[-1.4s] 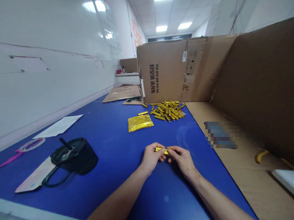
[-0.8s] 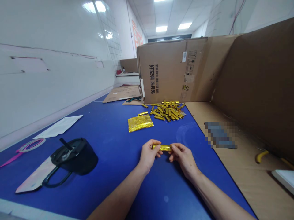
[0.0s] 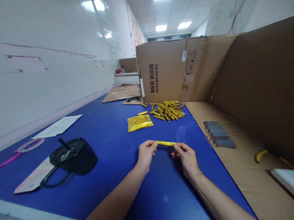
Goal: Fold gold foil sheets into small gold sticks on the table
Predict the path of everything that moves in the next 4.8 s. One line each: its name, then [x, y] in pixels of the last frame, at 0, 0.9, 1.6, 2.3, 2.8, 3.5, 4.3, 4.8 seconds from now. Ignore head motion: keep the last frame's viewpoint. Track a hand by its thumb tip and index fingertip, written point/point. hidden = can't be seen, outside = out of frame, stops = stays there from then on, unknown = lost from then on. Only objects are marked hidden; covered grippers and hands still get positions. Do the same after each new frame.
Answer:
folded gold foil stick: [165, 144] [165, 145] [161, 147] [164, 149] [164, 147] [165, 149] stops
left hand: [158, 142]/[157, 145] [159, 143]/[157, 146] [166, 149]/[165, 146] [163, 152]/[166, 151] [162, 146]/[160, 139] [157, 150]/[157, 148] [162, 145]/[163, 147] [165, 150]/[163, 148]
right hand: [174, 144]/[174, 146] [172, 146]/[172, 145] [170, 148]/[168, 151] [168, 152]/[168, 150] [173, 149]/[172, 152] [173, 150]/[174, 154] [170, 147]/[170, 147] [169, 150]/[168, 149]

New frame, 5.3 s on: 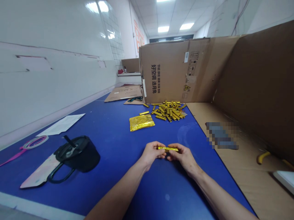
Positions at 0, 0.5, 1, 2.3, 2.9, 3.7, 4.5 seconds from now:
left hand: [167, 150]/[165, 148] [168, 150]/[165, 148] [169, 152]/[167, 151] [160, 142]/[157, 145] [161, 141]/[157, 142] [165, 146]/[163, 146] [162, 143]/[160, 143]
right hand: [169, 150]/[169, 147] [169, 149]/[169, 149] [168, 151]/[168, 150] [174, 144]/[175, 148] [175, 144]/[174, 148] [172, 147]/[171, 144] [171, 148]/[168, 145]

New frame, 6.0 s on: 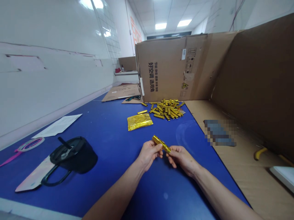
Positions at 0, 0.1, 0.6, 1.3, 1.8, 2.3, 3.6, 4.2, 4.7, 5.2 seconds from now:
folded gold foil stick: [162, 144] [162, 144] [161, 145] [163, 145] [162, 144] [163, 129] hidden hidden hidden hidden
gold foil sheet with tan paper backing: [140, 121] [140, 121] [140, 121] [140, 121] [140, 121] [140, 121] hidden [143, 118] [166, 136] [170, 144]
left hand: [164, 145]/[164, 145] [164, 145]/[164, 145] [155, 137]/[156, 140] [161, 142]/[158, 141] [154, 136]/[156, 141] [161, 142]/[161, 146] [160, 142]/[160, 147] [161, 143]/[161, 147] [167, 151]/[166, 141] [164, 157]/[169, 158]
right hand: [167, 151]/[168, 156] [167, 150]/[168, 156] [167, 150]/[169, 155] [168, 146]/[169, 145] [167, 147]/[167, 151] [164, 134]/[167, 135] unknown

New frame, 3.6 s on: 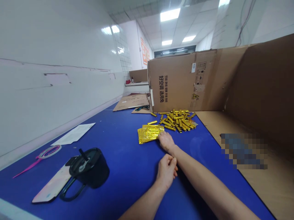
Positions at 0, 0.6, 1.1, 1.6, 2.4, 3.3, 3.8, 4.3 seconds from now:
gold foil sheet with tan paper backing: hidden [155, 129] [183, 152] [188, 161] [192, 176] [191, 172] [195, 174] [196, 175]
left hand: [176, 157]/[175, 163] [176, 159]/[176, 163] [185, 169]/[182, 156] [181, 175]/[187, 177] [173, 170]/[176, 165] [179, 165]/[175, 164] [179, 162]/[175, 164] [177, 160]/[175, 165]

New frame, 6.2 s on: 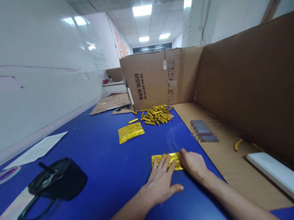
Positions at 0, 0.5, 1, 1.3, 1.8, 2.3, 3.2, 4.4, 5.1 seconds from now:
gold foil sheet with tan paper backing: [167, 162] [167, 163] [162, 158] [163, 157] [160, 148] [159, 152] [167, 161] [161, 152] [159, 156]
right hand: [181, 154]/[182, 156] [178, 155]/[175, 154] [169, 168]/[168, 151] [169, 169]/[168, 151] [160, 164]/[159, 148] [165, 154]/[165, 142] [166, 153]/[171, 138] [168, 151]/[169, 140] [164, 157]/[162, 146]

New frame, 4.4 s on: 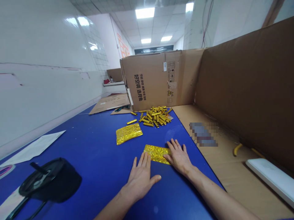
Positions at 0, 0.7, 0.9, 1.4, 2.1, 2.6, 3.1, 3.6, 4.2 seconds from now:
gold foil sheet with tan paper backing: [158, 155] [156, 159] [158, 161] [158, 164] [165, 161] [160, 158] stops
left hand: [159, 175]/[151, 156] [173, 187]/[166, 177] [166, 171]/[170, 174] [159, 162]/[161, 153] [154, 166]/[154, 157] [155, 174]/[149, 156] [175, 173]/[166, 151] [165, 175]/[157, 154] [163, 174]/[156, 153]
right hand: [166, 154]/[168, 142] [161, 160]/[160, 149] [162, 161]/[160, 150] [164, 169]/[162, 148] [157, 171]/[153, 156] unknown

